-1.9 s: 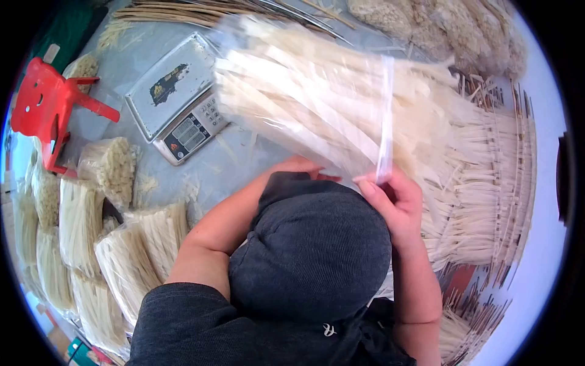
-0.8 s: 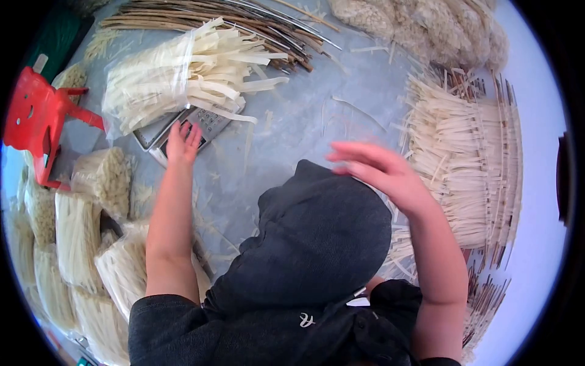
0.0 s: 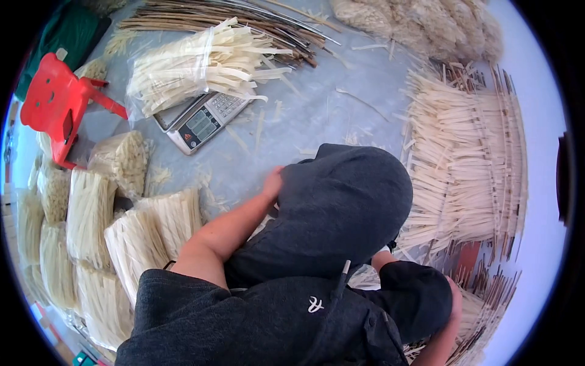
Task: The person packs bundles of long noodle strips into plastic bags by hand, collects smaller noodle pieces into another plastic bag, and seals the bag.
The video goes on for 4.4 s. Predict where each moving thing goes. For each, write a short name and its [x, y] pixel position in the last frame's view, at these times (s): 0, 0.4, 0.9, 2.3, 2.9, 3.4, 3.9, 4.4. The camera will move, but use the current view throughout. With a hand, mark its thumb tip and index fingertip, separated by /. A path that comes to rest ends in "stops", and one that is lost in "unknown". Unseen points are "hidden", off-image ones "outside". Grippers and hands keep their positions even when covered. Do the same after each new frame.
short flat noodle piece: hidden hidden hidden [390, 131] [379, 147] [371, 157] [371, 157] hidden
small bunch of long noodle strips: hidden hidden hidden hidden hidden [452, 228] [453, 228] [493, 224]
left hand: [289, 172]/[292, 170] [266, 171]/[270, 168] [287, 93]/[285, 93] [395, 139]/[390, 141] [385, 169]/[388, 168] [369, 187]/[370, 182] [366, 195]/[366, 190] [413, 201]/[420, 183]
right hand: [446, 280]/[440, 277] [451, 276]/[442, 274] [448, 265]/[440, 266] [456, 242]/[448, 241] [458, 227]/[450, 223] [439, 231]/[441, 235] [444, 228]/[442, 229] [496, 223]/[498, 223]

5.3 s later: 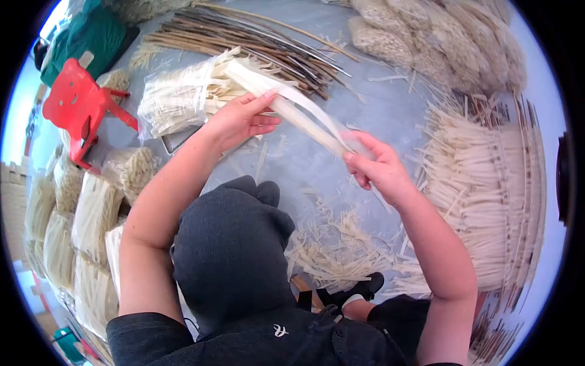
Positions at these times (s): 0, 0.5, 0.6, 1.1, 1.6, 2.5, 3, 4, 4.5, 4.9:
small bunch of long noodle strips: [294, 108] [245, 93] [240, 90] [217, 90] hidden hidden hidden hidden hidden hidden
single long flat noodle strip: hidden hidden hidden hidden hidden [406, 195] [411, 191] [267, 105] [228, 101] hidden
left hand: [272, 92]/[276, 102] [207, 90]/[202, 89] [205, 89]/[203, 89] [211, 98]/[209, 94] [165, 100]/[155, 92] [253, 148]/[260, 148] [261, 175]/[268, 177] [213, 94]/[213, 93] [204, 92]/[199, 84] [174, 94]/[169, 86]
right hand: [346, 156]/[340, 137] [294, 111]/[289, 103] [292, 107]/[287, 99] [228, 98]/[230, 84] [320, 126]/[324, 114] [345, 215]/[345, 213] [390, 220]/[400, 219] [319, 144]/[313, 145] [242, 107]/[247, 106] [335, 136]/[335, 131]

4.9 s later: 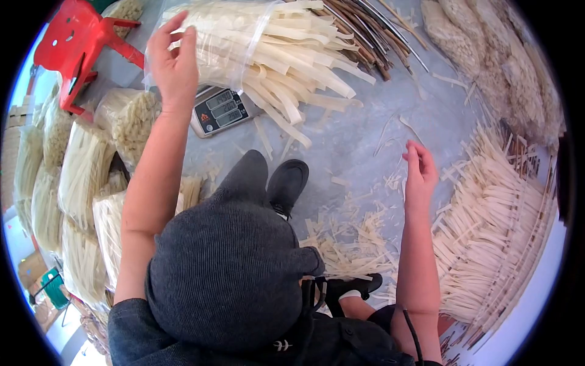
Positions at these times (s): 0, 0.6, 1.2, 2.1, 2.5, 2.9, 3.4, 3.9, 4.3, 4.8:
clear plastic zip bag of flat noodles: [245, 48] [245, 48] [261, 62] [386, 235] [387, 234] [391, 216] [388, 207] [392, 223] [389, 230] [393, 244]
left hand: [193, 30]/[186, 16] [256, 33]/[243, 16] [286, 33]/[286, 30] [393, 261]/[394, 259] [383, 279]/[386, 271] [390, 281]/[392, 265] [382, 258]/[383, 245] [409, 265]/[403, 255] [407, 270]/[402, 262] [402, 276]/[399, 267]
right hand: [410, 149]/[409, 142] [380, 129]/[382, 119] [362, 98]/[359, 96] [462, 310]/[462, 277] [438, 295]/[433, 285] [414, 282]/[410, 271] [390, 290]/[386, 281] [417, 296]/[419, 291] [423, 303]/[425, 296] [402, 341]/[419, 339]

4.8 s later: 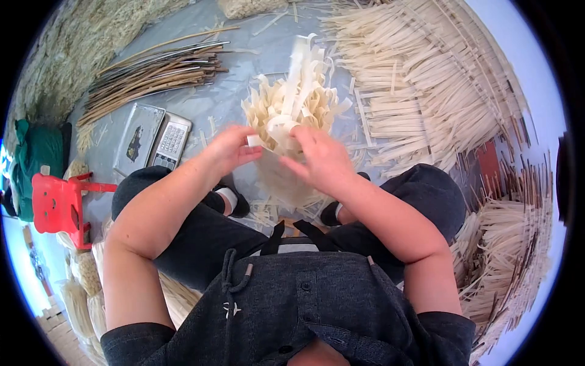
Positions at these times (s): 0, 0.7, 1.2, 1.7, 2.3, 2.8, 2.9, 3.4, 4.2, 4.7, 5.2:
clear plastic zip bag of flat noodles: [291, 133] [286, 156] [298, 156] [304, 155] [302, 190] [294, 196] [293, 195] [290, 192] [315, 192] [312, 168] [302, 122]
left hand: [252, 129]/[255, 129] [259, 179]/[255, 180] [251, 160]/[247, 163] [267, 121]/[273, 120] [272, 142]/[271, 142] [278, 141]/[282, 146] [278, 140]/[279, 146] [278, 140]/[275, 141] [259, 151]/[256, 151] [262, 164]/[263, 166] [248, 119]/[247, 124]
right hand: [289, 152]/[298, 137] [287, 152]/[298, 148] [291, 187]/[302, 181] [335, 77]/[351, 67] [307, 150]/[306, 135] [302, 160]/[293, 138] [292, 172]/[280, 153] [292, 166]/[282, 153] [329, 149]/[321, 134] [337, 166]/[337, 173] [340, 115]/[342, 122]

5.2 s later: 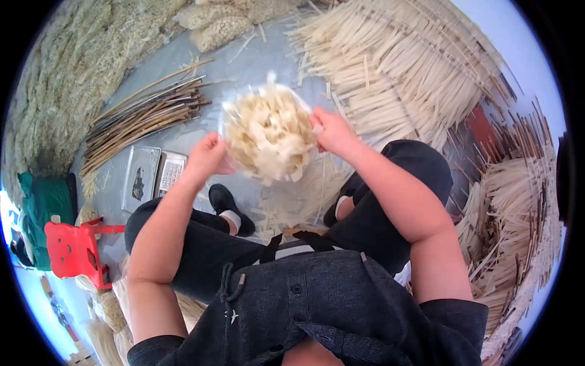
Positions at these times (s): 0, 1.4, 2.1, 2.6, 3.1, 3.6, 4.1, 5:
clear plastic zip bag of flat noodles: [269, 135] [240, 149] [208, 153] [209, 157] [222, 150] [227, 145] [222, 144] [216, 119]
left hand: [228, 143]/[228, 147] [202, 137]/[207, 135] [201, 149]/[207, 145] [199, 152]/[204, 146] [196, 142]/[195, 124] [198, 137]/[201, 118] [210, 135]/[205, 143] [198, 113]/[198, 134]
right hand: [308, 121]/[313, 126] [282, 126]/[271, 115] [213, 171]/[210, 158] [223, 167]/[223, 163] [242, 102]/[252, 97] [247, 110]/[257, 107] [253, 94]/[260, 86] [258, 93]/[269, 110]

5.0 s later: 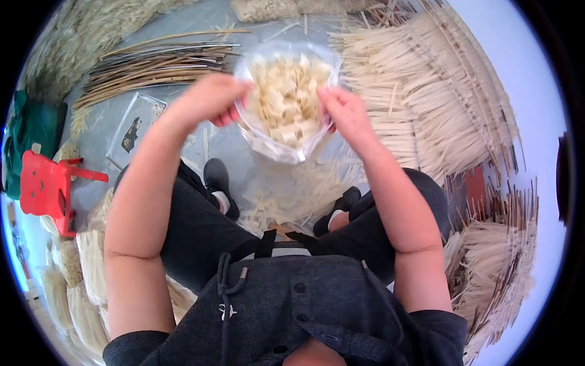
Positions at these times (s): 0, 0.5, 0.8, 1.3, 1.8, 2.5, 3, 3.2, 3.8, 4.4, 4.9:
clear plastic zip bag of flat noodles: [287, 102] [282, 122] [281, 130] [275, 118] [288, 122] [298, 164] [300, 195] [304, 195] [316, 180] [313, 179] [309, 180]
left hand: [251, 84]/[240, 106] [247, 113]/[235, 128] [244, 115]/[233, 125] [233, 112]/[224, 127] [279, 118]/[268, 138] [296, 156]/[284, 174] [295, 186]/[291, 200] [295, 181]/[290, 195] [306, 236]/[326, 225] [305, 241]/[315, 233] [317, 238]/[317, 230]
right hand: [323, 89]/[325, 111] [319, 114]/[328, 132] [303, 68]/[310, 66] [311, 53]/[322, 50] [314, 82]/[313, 104] [296, 136]/[307, 146] [297, 174]/[302, 175] [299, 166]/[304, 168] [344, 204]/[346, 207] [332, 254]/[341, 248] [327, 248]/[331, 242]

